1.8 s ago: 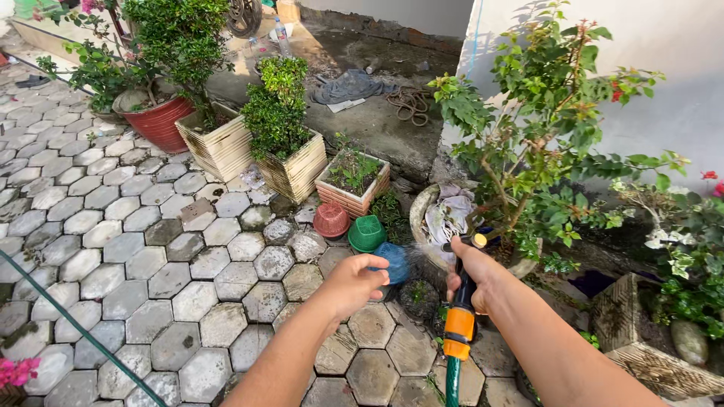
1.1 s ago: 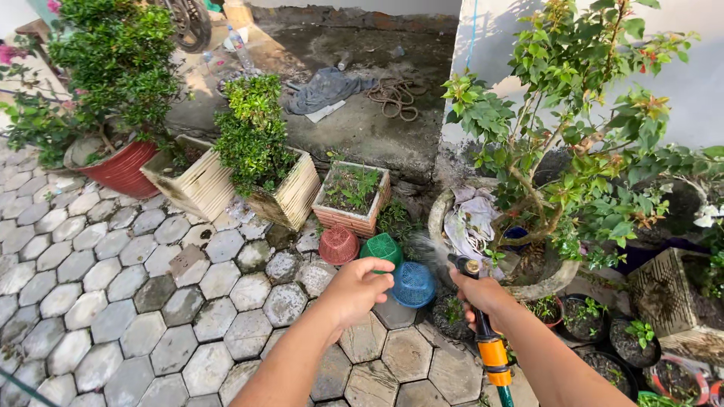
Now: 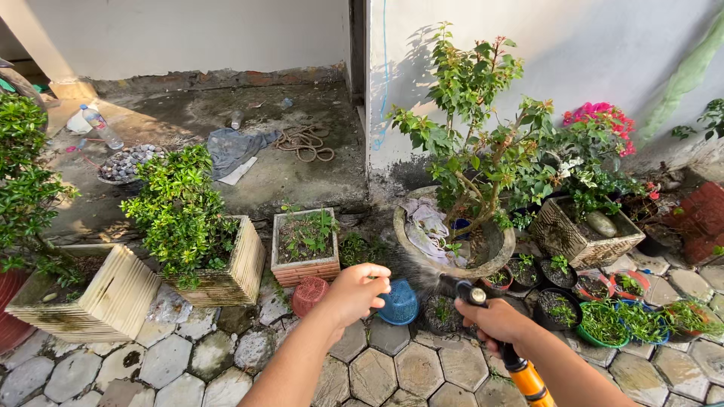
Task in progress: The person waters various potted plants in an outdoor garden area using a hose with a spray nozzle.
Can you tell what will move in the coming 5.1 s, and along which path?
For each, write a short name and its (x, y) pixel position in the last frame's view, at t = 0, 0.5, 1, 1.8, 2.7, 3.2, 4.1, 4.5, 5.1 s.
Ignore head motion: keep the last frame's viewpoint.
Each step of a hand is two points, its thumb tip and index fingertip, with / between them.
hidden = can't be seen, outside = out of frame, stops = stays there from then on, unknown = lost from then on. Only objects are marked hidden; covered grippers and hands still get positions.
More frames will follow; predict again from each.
black and orange spray nozzle on green hose: (506, 348) (504, 359) (476, 340) (446, 308) (453, 304) (430, 304) (409, 300) (419, 295) (415, 292)
blue plastic mesh basket: (398, 302) (398, 302) (398, 302) (402, 301) (399, 286) (364, 305) (352, 323) stops
green plastic mesh basket: (367, 282) (367, 282) (367, 282) (367, 282) (367, 282) (367, 282) (356, 274) (349, 275) (349, 259)
left hand: (387, 281)/(390, 275) (420, 287)/(421, 283) (403, 298)/(402, 294) (406, 309)/(399, 270) (399, 279)/(384, 246) (355, 298)/(337, 268) (362, 291)/(357, 265) (361, 294)/(361, 260) (355, 283)/(352, 256)
right hand: (456, 302)/(470, 325) (461, 324)/(476, 340) (454, 317)/(461, 329) (438, 305)/(442, 313) (443, 300)/(446, 312) (420, 301)/(427, 312) (402, 299)/(407, 306) (411, 298)/(414, 296) (408, 296)/(415, 301)

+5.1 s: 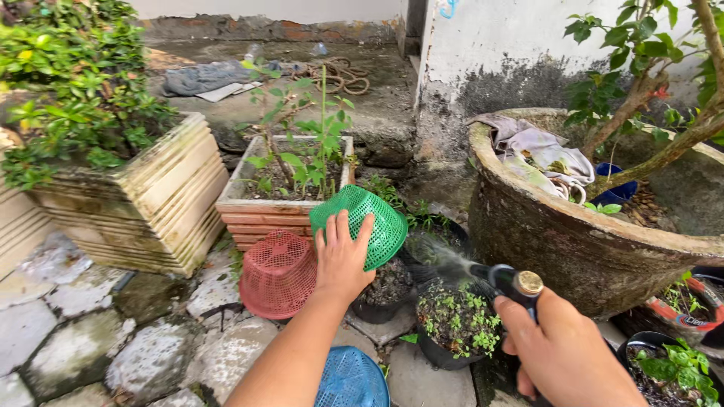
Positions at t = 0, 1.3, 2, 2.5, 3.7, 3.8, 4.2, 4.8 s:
black and orange spray nozzle on green hose: (520, 298) (419, 283) (440, 293) (496, 271) (397, 294) (399, 295) (398, 301) (407, 287)
green plastic mesh basket: (362, 226) (340, 374) (340, 374) (340, 374) hidden hidden hidden hidden
red plastic mesh basket: (278, 274) (278, 268) (285, 260) (332, 299) (332, 379) stops
left hand: (369, 277)/(369, 217) (322, 267)/(295, 229) (303, 261)/(263, 221) (351, 307)/(302, 244) (286, 271)/(284, 258) (290, 272)/(289, 260) (303, 291)/(298, 278) (294, 277)/(295, 276)
right hand: (501, 308)/(516, 324) (402, 295)/(416, 314) (429, 306)/(435, 314) (478, 280)/(484, 283) (381, 313)/(405, 332) (383, 313)/(408, 332) (385, 317)/(406, 334) (394, 302)/(420, 321)

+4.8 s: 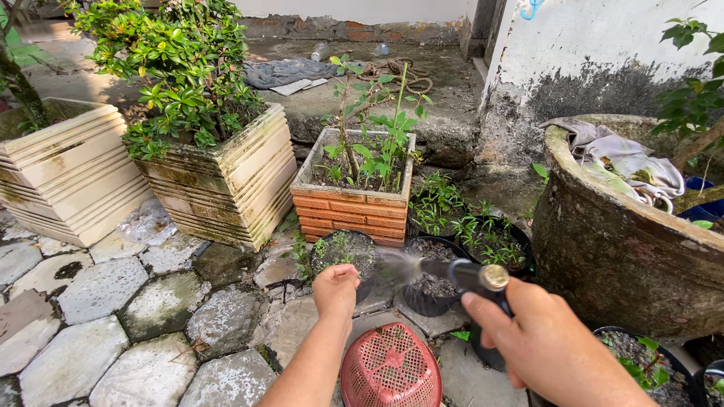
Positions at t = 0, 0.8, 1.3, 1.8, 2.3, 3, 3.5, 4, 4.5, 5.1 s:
black and orange spray nozzle on green hose: (484, 289) (635, 314) outside outside outside (590, 314) (532, 292) (574, 173) hidden hidden
left hand: (355, 268)/(356, 268) (477, 307)/(474, 290) (541, 354)/(535, 334) (583, 356)/(576, 336) (491, 283)/(485, 267) (416, 258)/(407, 243) (375, 259)/(366, 247) (383, 186)/(376, 178) outside unknown
right hand: (469, 302)/(494, 325) (607, 313)/(640, 349) outside outside (693, 329)/(713, 354) (558, 322)/(577, 357) (513, 298)/(536, 305) (545, 168)/(573, 197) unknown

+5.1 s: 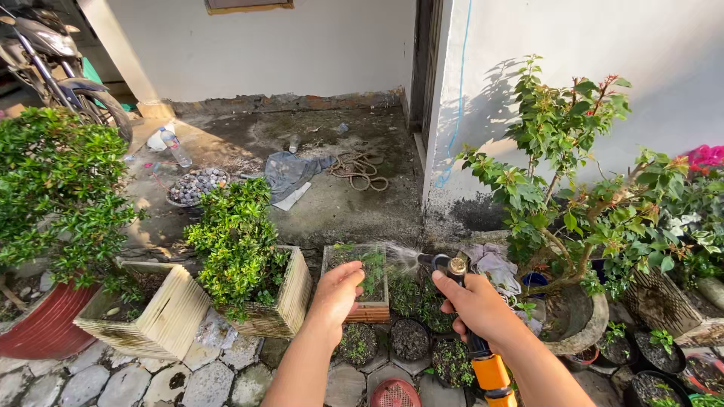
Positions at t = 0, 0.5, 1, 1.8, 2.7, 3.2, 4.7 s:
black and orange spray nozzle on green hose: (466, 311) (463, 322) (488, 342) (487, 359) (483, 363) (481, 359) (441, 319)
left hand: (361, 274)/(361, 264) (359, 280)/(358, 269) (407, 278)/(431, 273) (432, 284)/(439, 301) (423, 300)/(429, 310) (418, 303)/(431, 308) (455, 322)/(441, 303)
right hand: (436, 277)/(447, 299) (431, 293)/(448, 316) (458, 339)/(480, 365) (477, 372)/(488, 364) (473, 378)/(485, 372) (467, 374)/(485, 387) (445, 317)/(443, 325)

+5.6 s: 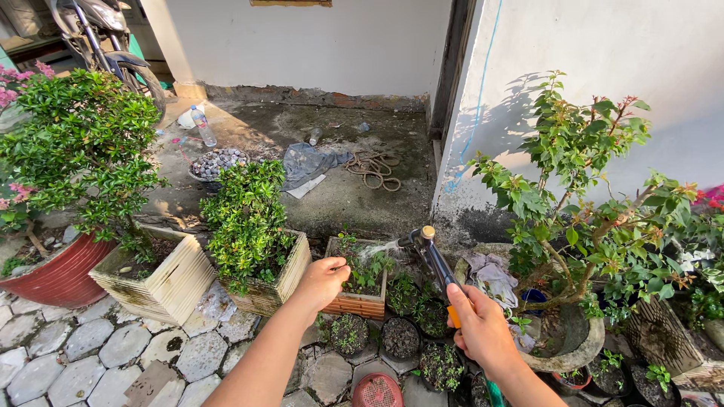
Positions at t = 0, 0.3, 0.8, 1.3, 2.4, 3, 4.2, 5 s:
black and orange spray nozzle on green hose: (443, 275) (434, 263) (446, 264) (445, 260) (453, 275) (465, 270) (435, 269) (456, 274)
left hand: (347, 270)/(344, 261) (340, 268)/(338, 263) (344, 268)/(342, 263) (347, 268)/(345, 263) (350, 278)/(349, 270) (362, 273)/(361, 266) (345, 270)/(344, 264) (351, 274)/(351, 267)
right hand: (454, 287)/(449, 302) (440, 268)/(431, 285) (456, 278)/(451, 297) (455, 276)/(452, 295) (462, 288)/(463, 309) (473, 286)/(476, 309) (446, 286)/(444, 304) (466, 289)/(462, 306)

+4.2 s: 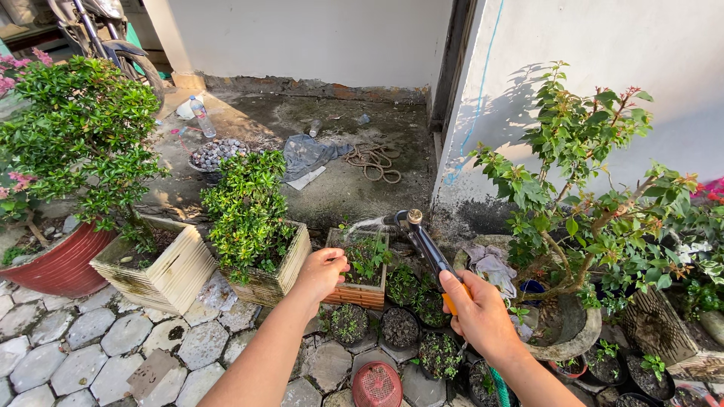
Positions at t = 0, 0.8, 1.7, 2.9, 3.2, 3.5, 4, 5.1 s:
black and orange spray nozzle on green hose: (434, 258) (455, 263) (461, 274) (452, 274) (454, 273) (464, 262) (649, 308) (690, 303)
left hand: (344, 260)/(343, 254) (350, 263)/(350, 257) (363, 271)/(363, 266) (361, 271)/(363, 265) (360, 269)/(362, 262) (370, 262)/(372, 254) (500, 270)/(500, 264) (524, 277)/(521, 270)
right hand: (446, 275)/(443, 292) (465, 278)/(461, 295) (471, 287)/(469, 308) (463, 285)/(465, 310) (465, 282)/(464, 306) (474, 276)/(470, 297) (651, 320)/(643, 342) (705, 324)/(691, 347)

